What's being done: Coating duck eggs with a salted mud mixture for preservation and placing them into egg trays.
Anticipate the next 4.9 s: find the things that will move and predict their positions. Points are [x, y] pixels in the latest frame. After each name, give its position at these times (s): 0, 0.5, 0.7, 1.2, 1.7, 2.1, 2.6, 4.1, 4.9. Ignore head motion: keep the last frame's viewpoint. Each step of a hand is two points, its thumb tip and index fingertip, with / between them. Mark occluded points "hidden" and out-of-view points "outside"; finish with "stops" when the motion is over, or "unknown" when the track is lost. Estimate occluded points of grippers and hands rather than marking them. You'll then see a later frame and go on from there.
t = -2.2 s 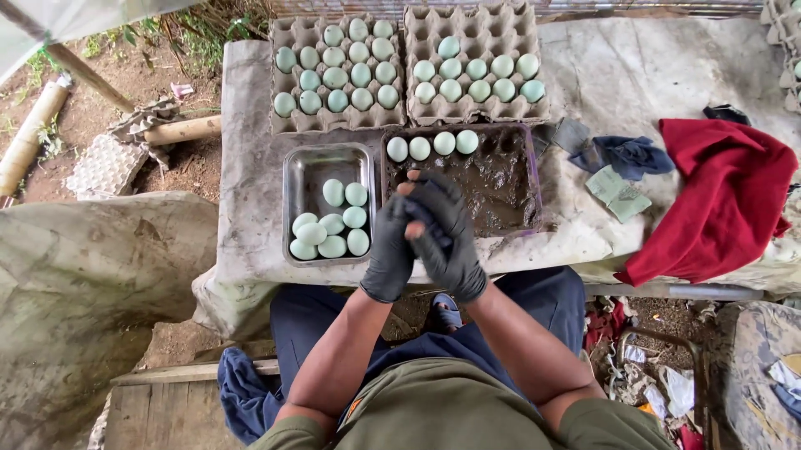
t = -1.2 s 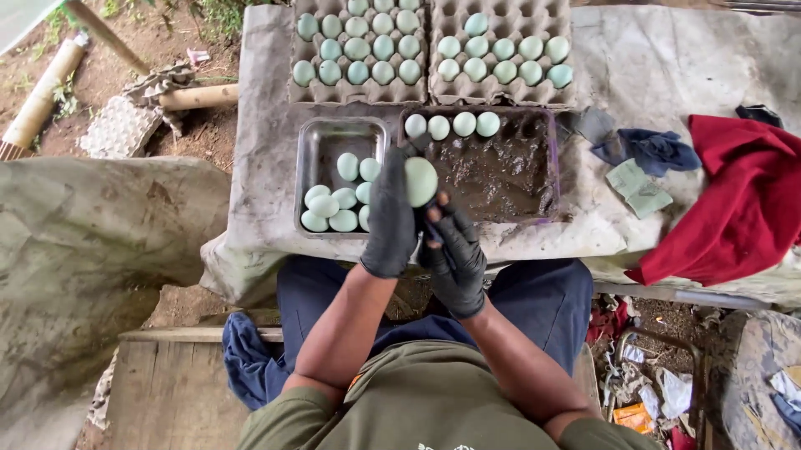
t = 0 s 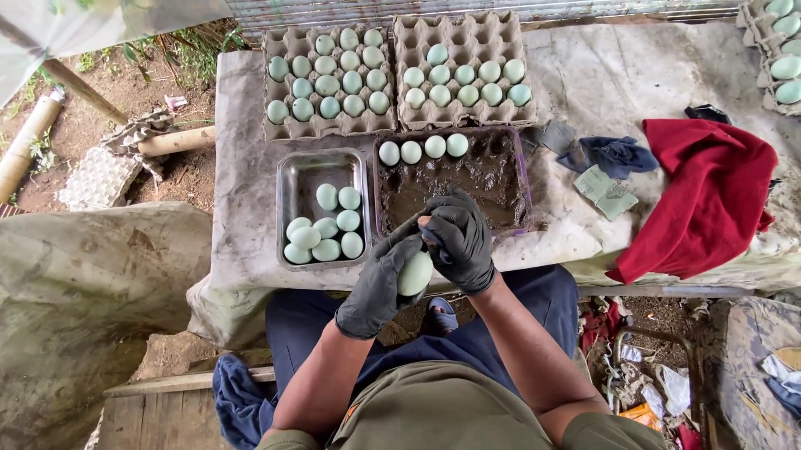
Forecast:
pale green duck egg: [414, 273] [403, 225] [399, 207] [411, 222] [423, 237] [433, 250] hidden hidden hidden
small dark blue wiping cloth: [433, 240] [415, 235] [393, 284] [401, 233] [436, 212] [481, 204] [443, 265] [426, 297] [442, 277]
left hand: [420, 232]/[426, 218] [428, 214]/[421, 194] [380, 169]/[404, 174] [414, 204]/[412, 176] [436, 224]/[426, 199] [424, 232]/[411, 194] [406, 224]/[397, 190] [378, 214]/[369, 186] [412, 235]/[399, 203]
right hand: [426, 234]/[421, 220] [414, 242]/[403, 217] [398, 290]/[386, 265] [419, 228]/[401, 189] [466, 193]/[464, 164] [461, 205]/[470, 179] [415, 246]/[413, 218] [394, 276]/[390, 244] [414, 260]/[401, 232]

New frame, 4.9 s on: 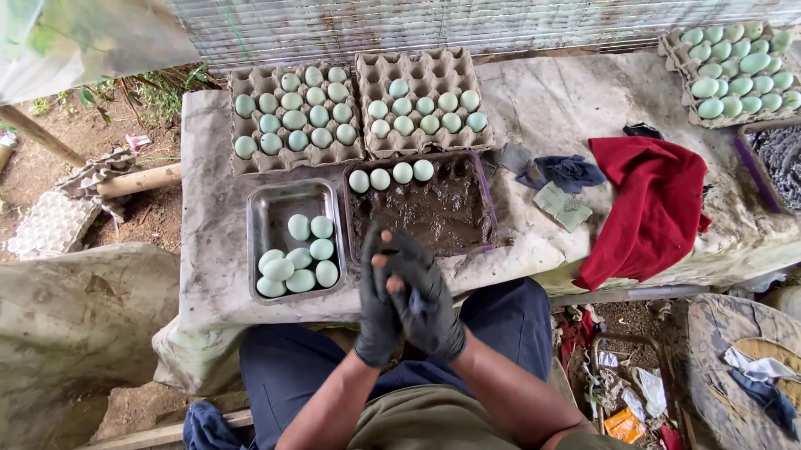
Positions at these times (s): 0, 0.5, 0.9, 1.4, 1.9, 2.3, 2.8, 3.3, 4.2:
small dark blue wiping cloth: [417, 297] [421, 282] [402, 292] [407, 272] [412, 263] [403, 278] [418, 310] [425, 271] [435, 184]
left hand: [386, 259]/[372, 230] [385, 268]/[377, 240] [373, 264]/[374, 237] [369, 256]/[368, 231] [376, 261]/[372, 232] [380, 260]/[371, 239] [390, 248]/[398, 243] [403, 264]/[409, 249] [388, 215]/[398, 199]
right hand: [389, 283]/[374, 257] [385, 264]/[374, 248] [383, 279]/[369, 252] [380, 264]/[367, 243] [389, 250]/[374, 235] [377, 267]/[361, 243] [395, 286]/[393, 257] [408, 258]/[393, 238] [429, 172]/[416, 162]

